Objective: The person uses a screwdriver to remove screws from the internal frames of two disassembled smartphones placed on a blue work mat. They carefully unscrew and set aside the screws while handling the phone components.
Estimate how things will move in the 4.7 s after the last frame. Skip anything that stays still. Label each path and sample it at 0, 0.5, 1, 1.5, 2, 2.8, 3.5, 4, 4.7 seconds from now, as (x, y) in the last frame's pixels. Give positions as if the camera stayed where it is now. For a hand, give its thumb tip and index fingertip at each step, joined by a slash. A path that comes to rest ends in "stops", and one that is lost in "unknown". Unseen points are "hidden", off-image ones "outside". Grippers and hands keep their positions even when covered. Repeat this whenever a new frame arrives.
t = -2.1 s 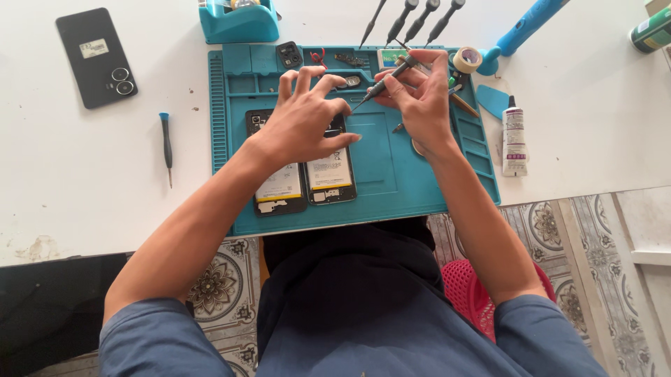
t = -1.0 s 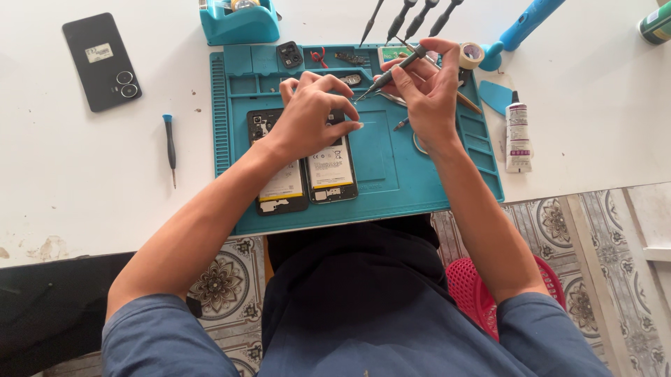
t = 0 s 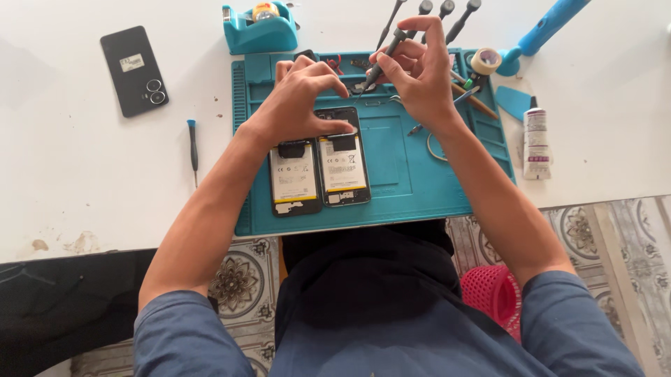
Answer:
dark gray precision screwdriver: (380, 65) (374, 72) (373, 73) (371, 74) (374, 71) (372, 72) (333, 67) (335, 80) (334, 88)
left hand: (352, 138)/(345, 100) (352, 116)/(349, 107) (352, 113)/(346, 107) (354, 111)/(347, 103) (350, 106)/(346, 100) (351, 105)/(347, 99) (336, 99)/(328, 90) (340, 113)/(329, 107) (344, 108)/(339, 92)
right hand: (378, 55)/(397, 22) (372, 69)/(395, 40) (370, 74)/(391, 45) (370, 77)/(389, 48) (373, 72)/(397, 47) (369, 74)/(388, 49) (329, 64)/(330, 34) (331, 79)/(335, 53) (327, 84)/(336, 80)

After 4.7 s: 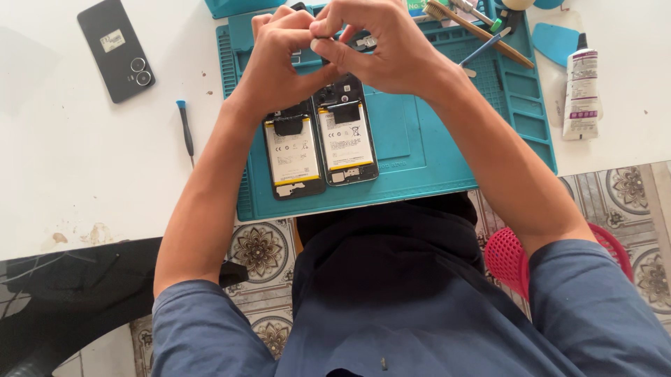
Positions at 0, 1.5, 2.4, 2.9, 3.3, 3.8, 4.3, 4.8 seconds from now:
dark gray precision screwdriver: (326, 50) (326, 53) (318, 62) (322, 52) (330, 48) (320, 59) (328, 51) (330, 53)
left hand: (343, 72)/(335, 53) (331, 65)/(328, 48) (332, 80)/(340, 48) (345, 72)/(328, 53) (341, 73)/(336, 46) (349, 82)/(340, 51) (338, 81)/(333, 54) (333, 76)/(342, 56)

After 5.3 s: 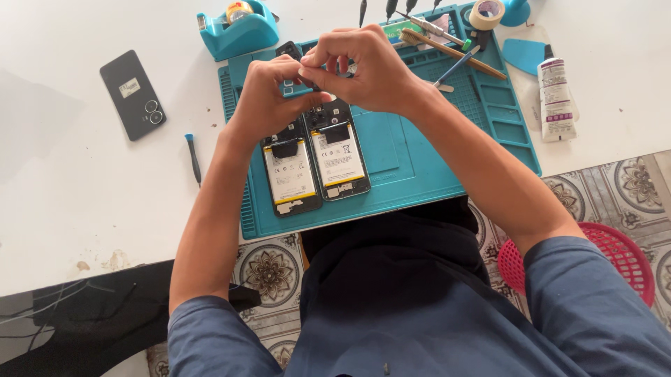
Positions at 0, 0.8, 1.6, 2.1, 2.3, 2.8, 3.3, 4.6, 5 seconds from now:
dark gray precision screwdriver: (313, 81) (315, 81) (317, 80) (313, 84) (315, 82) (329, 73) (329, 68) (342, 34) (338, 34)
left hand: (330, 101)/(321, 82) (327, 100)/(320, 82) (327, 98)/(327, 82) (339, 104)/(323, 82) (339, 100)/(319, 79) (354, 102)/(347, 90) (348, 94)/(340, 83) (341, 86)/(336, 80) (339, 85)/(334, 83)
right hand: (306, 73)/(318, 70) (308, 70)/(318, 69) (310, 71)/(321, 70) (307, 75)/(313, 74) (308, 71)/(314, 69) (321, 67)/(328, 62) (321, 67)/(322, 50) (329, 15)/(331, 3) (327, 20)/(330, 3)

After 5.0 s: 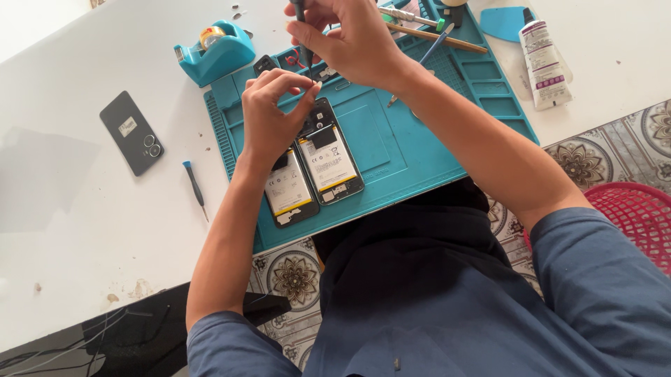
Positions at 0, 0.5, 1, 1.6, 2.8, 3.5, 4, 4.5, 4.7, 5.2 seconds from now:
dark gray precision screwdriver: (304, 40) (304, 41) (301, 40) (302, 37) (298, 40) (297, 44) (298, 62) (301, 67) (301, 70) (299, 72)
right hand: (290, 28)/(290, 10) (288, 31)/(288, 12) (288, 39)/(286, 17) (291, 40)/(287, 18) (292, 47)/(288, 25) (293, 55)/(285, 28) (294, 70)/(285, 34) (294, 73)/(291, 37) (292, 78)/(291, 40) (295, 79)/(288, 47)

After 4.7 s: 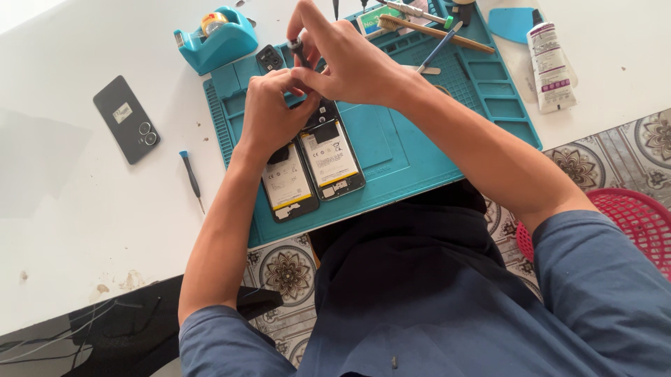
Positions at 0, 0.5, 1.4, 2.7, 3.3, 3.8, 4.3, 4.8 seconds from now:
dark gray precision screwdriver: (304, 63) (302, 65) (292, 63) (326, 133) (326, 153) (321, 150) (321, 151) (317, 164)
left hand: (319, 93)/(314, 84) (315, 94)/(310, 89) (306, 87)/(295, 92) (341, 147)/(334, 136) (335, 173)/(339, 133) (327, 168)/(328, 136) (327, 169)/(327, 139) (304, 131)/(309, 121)
right hand: (295, 71)/(296, 31) (298, 73)/(292, 39) (287, 70)/(280, 30) (309, 131)/(312, 113) (319, 158)/(316, 142) (313, 154)/(310, 140) (314, 153)/(308, 143) (315, 166)/(283, 145)

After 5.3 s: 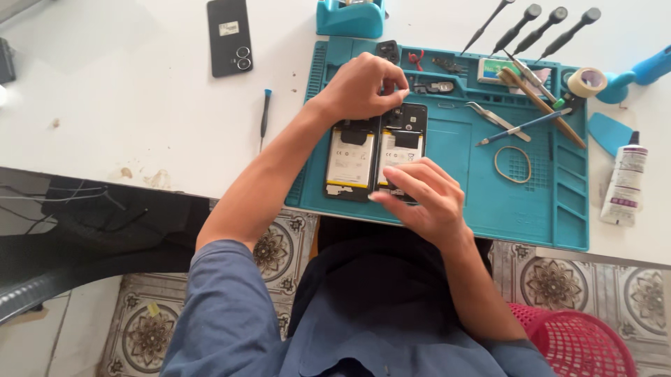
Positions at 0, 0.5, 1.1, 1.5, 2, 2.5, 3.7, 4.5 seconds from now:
dark gray precision screwdriver: (396, 188) (396, 188) (405, 185) (404, 181) (411, 181) (412, 180) hidden hidden
left hand: (403, 95)/(402, 89) (405, 95)/(403, 92) (404, 99)/(403, 94) (405, 99)/(404, 94) (405, 97)/(405, 93) (442, 94)/(447, 82) (451, 200)/(440, 191) (446, 198)/(451, 194)
right hand: (375, 191)/(388, 168) (385, 192)/(394, 172) (394, 189)/(409, 167) (386, 194)/(402, 164) (407, 187)/(417, 167) (398, 187)/(413, 158) (392, 206)/(389, 201) (394, 201)/(398, 202)

